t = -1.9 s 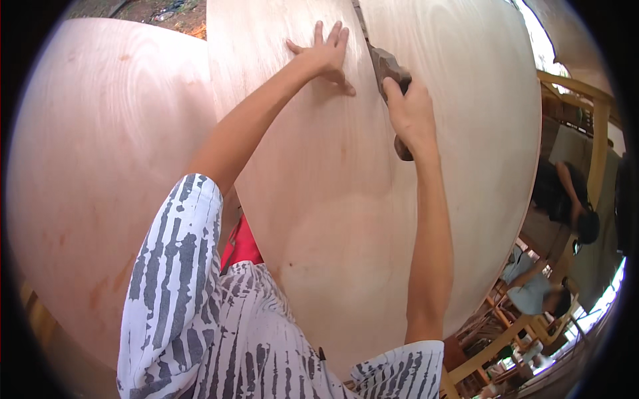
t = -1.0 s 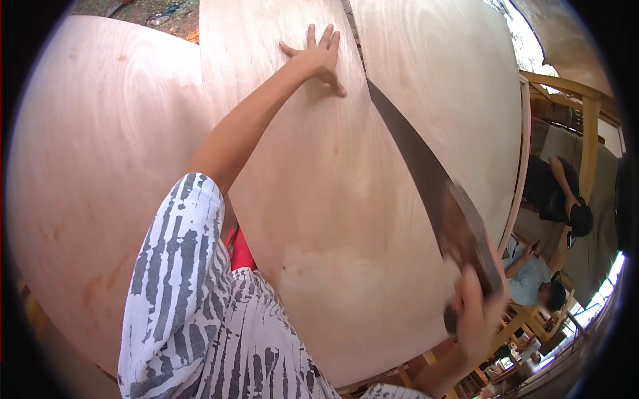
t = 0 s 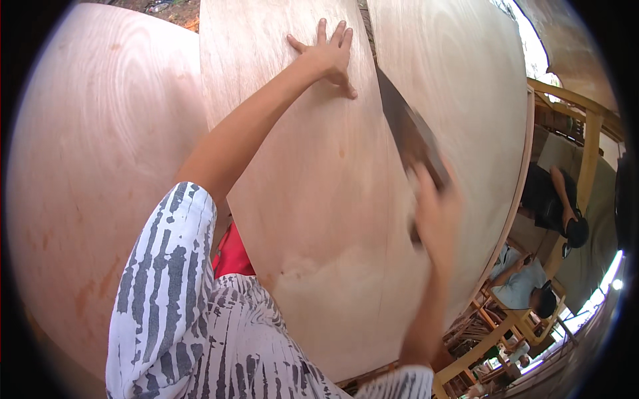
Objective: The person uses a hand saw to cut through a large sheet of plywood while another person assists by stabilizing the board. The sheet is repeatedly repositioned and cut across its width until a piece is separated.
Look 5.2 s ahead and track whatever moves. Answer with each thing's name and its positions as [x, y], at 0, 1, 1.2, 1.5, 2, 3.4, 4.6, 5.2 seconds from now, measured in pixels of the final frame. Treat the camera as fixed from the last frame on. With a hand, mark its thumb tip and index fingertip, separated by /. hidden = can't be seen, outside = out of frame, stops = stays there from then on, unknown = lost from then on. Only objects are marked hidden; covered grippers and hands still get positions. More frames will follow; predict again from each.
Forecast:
hand saw with dark wooden handle: [414, 142] [430, 164] [448, 282] [403, 114] [443, 256] [428, 240] [399, 98] [394, 104]
left hand: [351, 95]/[347, 31] [343, 94]/[339, 33] [348, 91]/[344, 30] [355, 97]/[352, 36] [351, 98]/[343, 32] [353, 132]/[347, 64] [352, 125]/[351, 57] [351, 126]/[348, 56]
right hand: [431, 177]/[437, 160] [442, 207]/[447, 189] [454, 358]/[474, 328] [401, 140]/[411, 128] [450, 307]/[466, 273] [435, 280]/[447, 253] [401, 126]/[406, 119] [391, 125]/[397, 118]

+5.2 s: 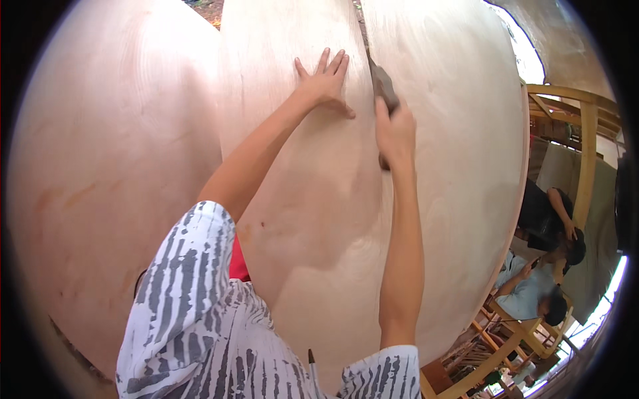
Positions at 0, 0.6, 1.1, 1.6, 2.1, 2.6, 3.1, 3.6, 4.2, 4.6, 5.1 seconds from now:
hand saw with dark wooden handle: [382, 88] [384, 135] [435, 248] [391, 142] [384, 97] [420, 210] [443, 251] [385, 126] [449, 261] [393, 117] [399, 164]
left hand: [345, 118]/[340, 55] [335, 113]/[329, 52] [335, 109]/[329, 48] [328, 114]/[324, 51] [345, 122]/[343, 58] unknown
right hand: [381, 105]/[386, 102] [404, 181]/[408, 169] [446, 314]/[455, 283] [406, 165]/[408, 156] [383, 111]/[391, 111] [436, 259]/[442, 236] [451, 301]/[459, 273] [385, 142]/[394, 130] [452, 322]/[459, 296] [388, 141]/[396, 134] [356, 282]/[358, 275]

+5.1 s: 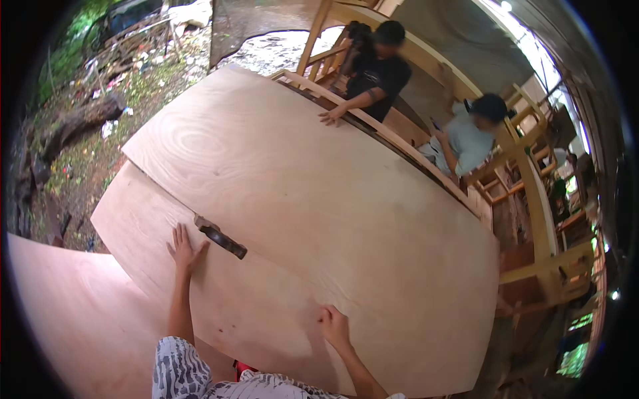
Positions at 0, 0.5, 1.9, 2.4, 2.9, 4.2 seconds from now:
left hand: [212, 249]/[185, 225] [189, 332]/[183, 337] [230, 322]/[202, 311] unknown
right hand: [325, 311]/[325, 307] [374, 363]/[387, 358] [464, 342]/[459, 347] [469, 345]/[463, 352] [431, 349]/[427, 358] unknown

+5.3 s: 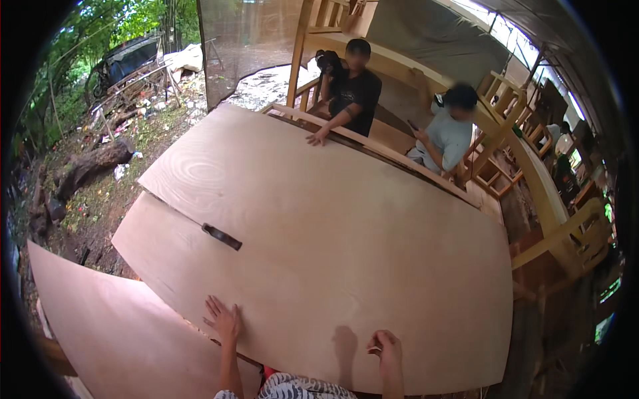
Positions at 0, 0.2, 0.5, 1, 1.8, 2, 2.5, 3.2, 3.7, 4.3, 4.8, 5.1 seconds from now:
hand saw with dark wooden handle: [221, 235] [221, 235] [221, 235] [230, 234] [231, 232] [255, 234] [231, 230] [240, 236] stops
left hand: [236, 306]/[211, 298] [222, 268]/[196, 259] [211, 253]/[183, 233] [231, 259]/[199, 238] [227, 258]/[198, 237] unknown
right hand: [384, 329]/[377, 335] [324, 304]/[329, 288] [258, 261]/[260, 234] [240, 248]/[244, 234] [241, 246]/[243, 232] [274, 252]/[276, 234] [245, 239]/[247, 227] [393, 327]/[404, 324] [419, 387]/[412, 387] [415, 390]/[406, 390] [377, 332]/[382, 331] [268, 259]/[274, 235]

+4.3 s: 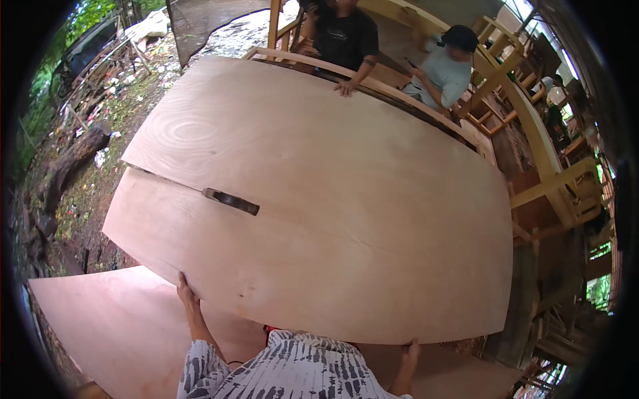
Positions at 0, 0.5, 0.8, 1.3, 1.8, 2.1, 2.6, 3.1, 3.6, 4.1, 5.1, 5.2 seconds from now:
hand saw with dark wooden handle: [230, 200] [230, 200] [230, 200] [214, 200] [244, 186] [253, 189] [217, 194] [215, 194] [246, 189] [237, 189] [255, 191] [279, 187]
large plywood sheet with saw cut: [319, 199] [304, 193] [321, 192] [315, 183] stops
left hand: [179, 272]/[188, 269] [182, 275]/[189, 276] [185, 278]/[191, 275] [197, 233]/[175, 221] [226, 224]/[193, 209] [224, 224]/[187, 212] [225, 229]/[188, 211] [227, 227]/[192, 204] [236, 219]/[195, 200] [244, 219]/[202, 199] [235, 224]/[194, 206] [236, 222]/[195, 203]
right hand: [418, 336]/[410, 336] [378, 280]/[382, 279] [262, 220]/[266, 195] [220, 217]/[225, 201] [242, 199]/[243, 191] [274, 200]/[270, 182] [223, 202]/[227, 194] [224, 204]/[229, 195] [260, 199]/[258, 184] [249, 198]/[248, 184] [274, 198]/[273, 182] [308, 194]/[301, 174]

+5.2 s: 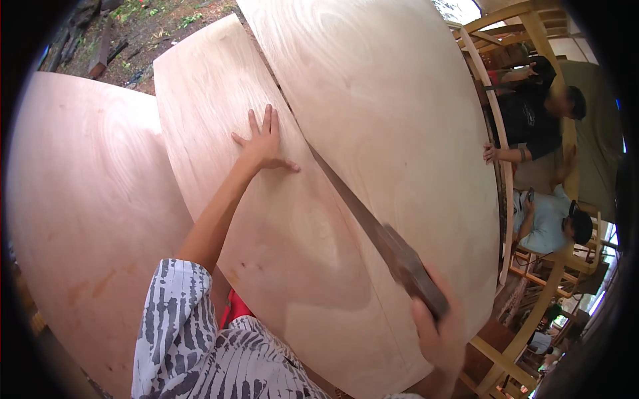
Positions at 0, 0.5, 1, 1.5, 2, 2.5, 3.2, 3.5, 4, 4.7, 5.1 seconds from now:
hand saw with dark wooden handle: [394, 251] [333, 179] [297, 164] [313, 174] [298, 168] [315, 177] [321, 187] [387, 285] [321, 177] [336, 214] [329, 189]
left hand: [295, 174]/[271, 112] [291, 174]/[266, 116] [270, 165]/[256, 108] unknown
right hand: [414, 301]/[424, 266] [341, 205]/[353, 184] [301, 192]/[311, 170] [311, 198]/[324, 177] [303, 204]/[317, 182] [315, 201]/[328, 185] [318, 209]/[333, 180] [390, 317]/[403, 282] [323, 194]/[334, 171] [351, 247]/[361, 217] [345, 217]/[353, 190]

